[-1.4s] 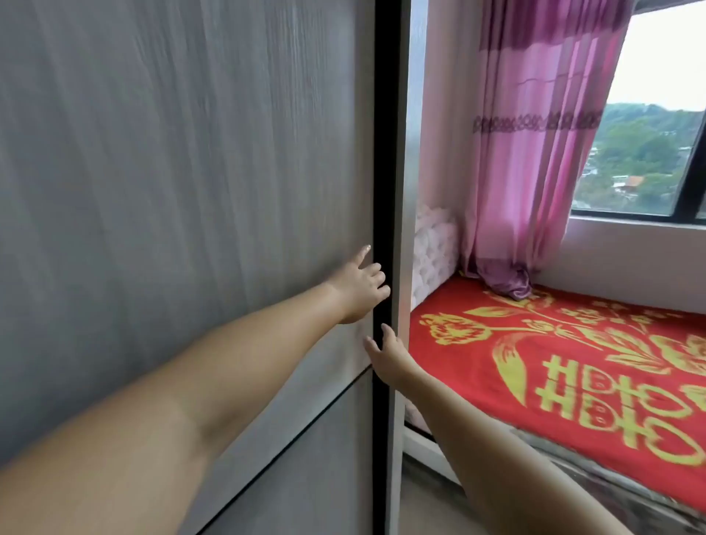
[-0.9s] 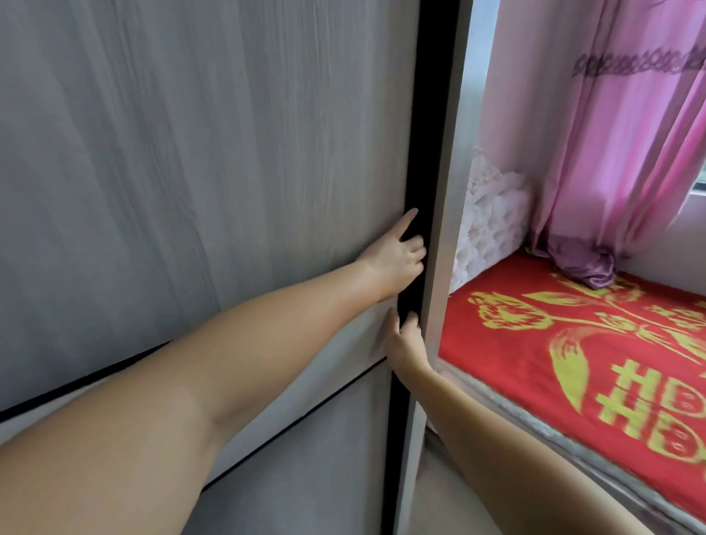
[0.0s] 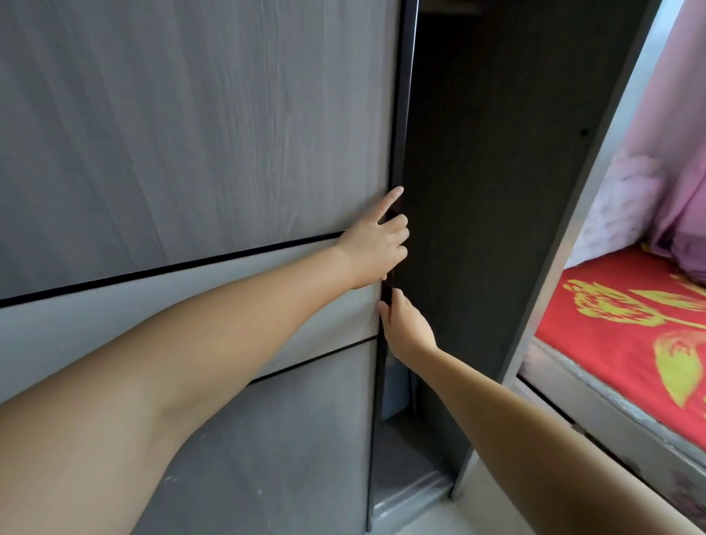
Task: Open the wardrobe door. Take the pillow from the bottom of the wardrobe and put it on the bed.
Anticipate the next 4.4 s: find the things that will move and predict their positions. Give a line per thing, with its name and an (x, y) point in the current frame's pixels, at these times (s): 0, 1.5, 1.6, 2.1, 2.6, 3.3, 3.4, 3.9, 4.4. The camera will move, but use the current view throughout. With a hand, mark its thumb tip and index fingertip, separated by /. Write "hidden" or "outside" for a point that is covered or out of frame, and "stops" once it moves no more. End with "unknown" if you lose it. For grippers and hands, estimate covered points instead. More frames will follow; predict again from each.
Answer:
gray sliding wardrobe door: (204, 248) outside outside outside hidden hidden hidden hidden hidden
blue-gray pillow: (395, 388) (395, 388) (395, 388) (395, 388) (395, 388) (395, 388) (329, 365) (341, 367) (366, 367)
left hand: (376, 266)/(379, 245) (278, 358)/(265, 340) (318, 355)/(306, 338) (368, 372)/(357, 356) (336, 370)/(327, 360) (302, 396)/(296, 363) (305, 395)/(297, 365) (303, 381)/(298, 383) (329, 366)/(327, 370)
right hand: (381, 299)/(387, 293) (303, 347)/(322, 352) (353, 341)/(366, 343) (413, 364)/(410, 342) (368, 352)/(371, 343) (351, 371)/(343, 341) (352, 373)/(345, 344) (361, 374)/(363, 373) (391, 395)/(400, 392)

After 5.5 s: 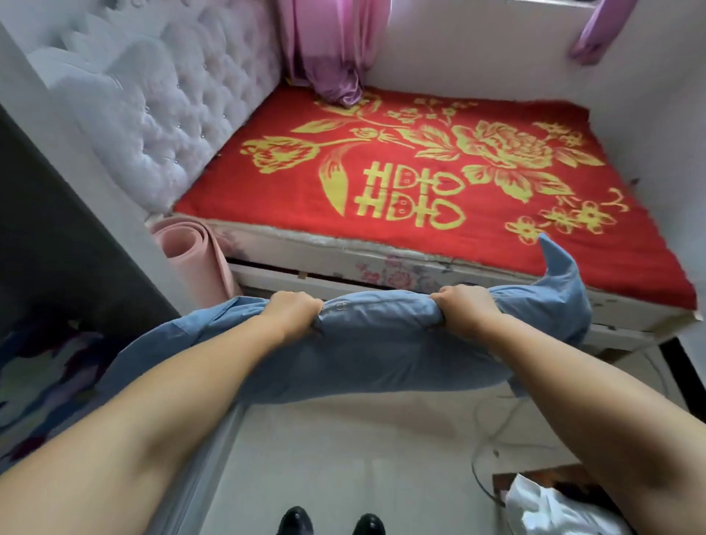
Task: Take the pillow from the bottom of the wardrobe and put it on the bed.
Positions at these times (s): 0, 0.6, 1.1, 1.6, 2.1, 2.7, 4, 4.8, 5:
blue-gray pillow: (370, 344) (402, 213) (403, 149) (372, 117) (355, 96) (389, 52) (342, 40) (315, 35) (301, 34)
left hand: (321, 326)/(314, 316) (367, 190)/(360, 166) (374, 122)/(366, 101) (347, 94)/(339, 78) (334, 76)/(325, 64) (371, 38)/(363, 32) (322, 25)/(315, 23) (298, 30)/(291, 32) (285, 34)/(278, 35)
right hand: (435, 312)/(429, 306) (464, 175)/(460, 174) (450, 108)/(449, 107) (408, 84)/(410, 83) (384, 59)/(387, 57) (411, 23)/(412, 23) (358, 10)/(361, 7) (326, 7)/(326, 4) (313, 10)/(312, 8)

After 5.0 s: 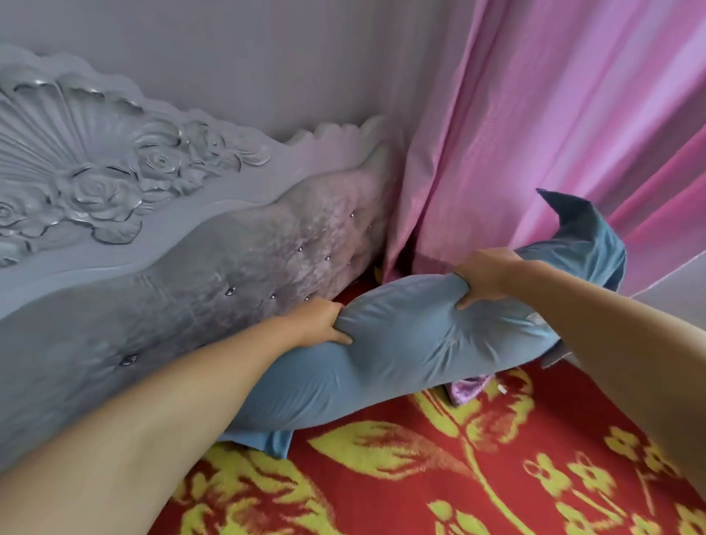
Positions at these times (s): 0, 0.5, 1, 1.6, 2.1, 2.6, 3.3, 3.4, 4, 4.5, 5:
blue-gray pillow: (395, 344) (404, 307) (380, 322) (384, 315) (401, 321) (395, 322) (386, 333) stops
left hand: (351, 342)/(339, 322) (368, 303)/(346, 293) (341, 301)/(327, 294) (300, 362)/(268, 389) (319, 366)/(300, 385) (317, 367)/(291, 375) (263, 342)/(244, 318) (238, 328)/(220, 299) (337, 252)/(330, 219) (396, 283)/(377, 247) (266, 342)/(265, 303)
right hand: (452, 310)/(454, 287) (427, 255)/(424, 245) (381, 274)/(373, 261) (430, 265)/(456, 254) (436, 249)/(440, 248) (434, 257)/(442, 253) (311, 303)/(306, 282) (292, 295)/(290, 274) (403, 260)/(403, 245) (473, 285)/(467, 268) (365, 348)/(362, 331)

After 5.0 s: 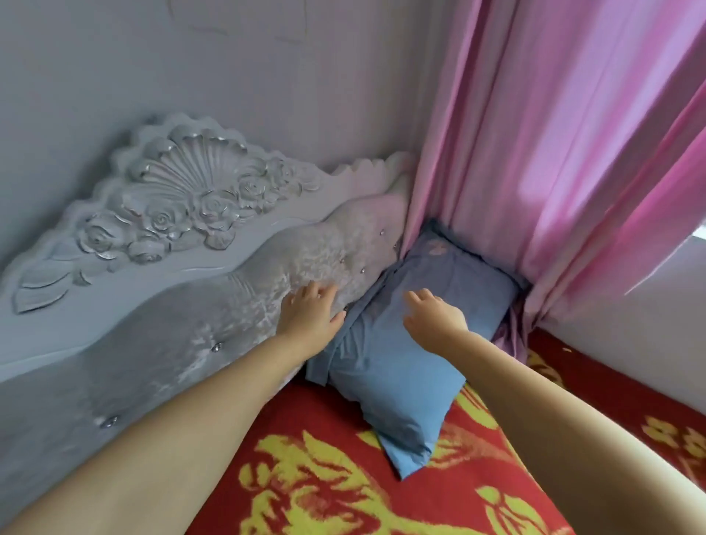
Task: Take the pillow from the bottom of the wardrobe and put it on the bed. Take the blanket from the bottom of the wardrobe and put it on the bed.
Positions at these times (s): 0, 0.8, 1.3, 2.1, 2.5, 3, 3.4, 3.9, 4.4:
left hand: (341, 307)/(336, 281) (492, 340)/(482, 311) (488, 435)/(463, 393) outside unknown
right hand: (416, 311)/(411, 301) (576, 368)/(576, 348) (570, 452)/(551, 420) outside outside unknown

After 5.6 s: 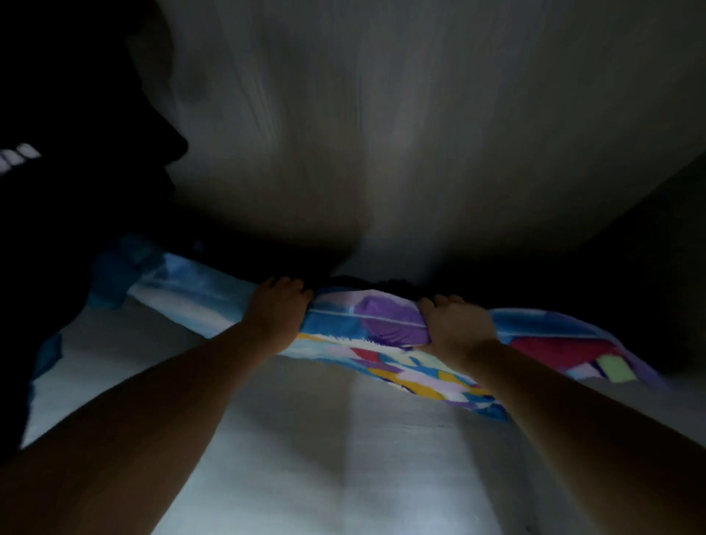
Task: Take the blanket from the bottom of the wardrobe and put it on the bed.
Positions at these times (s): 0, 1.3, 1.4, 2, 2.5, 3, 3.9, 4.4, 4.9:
multicolored feather-print pillow (blanket): (364, 336) hidden hidden hidden hidden hidden outside outside outside

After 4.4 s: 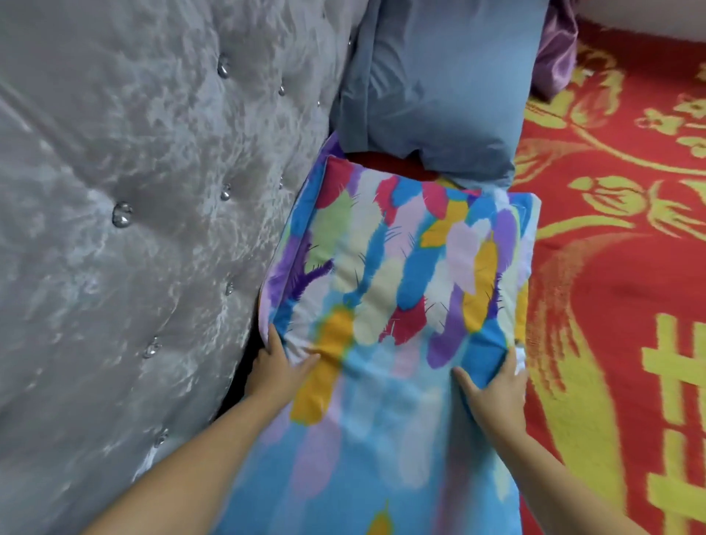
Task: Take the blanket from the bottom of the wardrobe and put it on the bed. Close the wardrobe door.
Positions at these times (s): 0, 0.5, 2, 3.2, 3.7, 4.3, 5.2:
multicolored feather-print pillow (blanket): (381, 359) (404, 325) (381, 332) (381, 332) (381, 332) hidden hidden
left hand: (317, 354)/(266, 323) (320, 276)/(284, 253) (436, 212)/(413, 190) unknown
right hand: (454, 370)/(508, 346) (511, 297)/(524, 278) (574, 251)/(577, 209) unknown

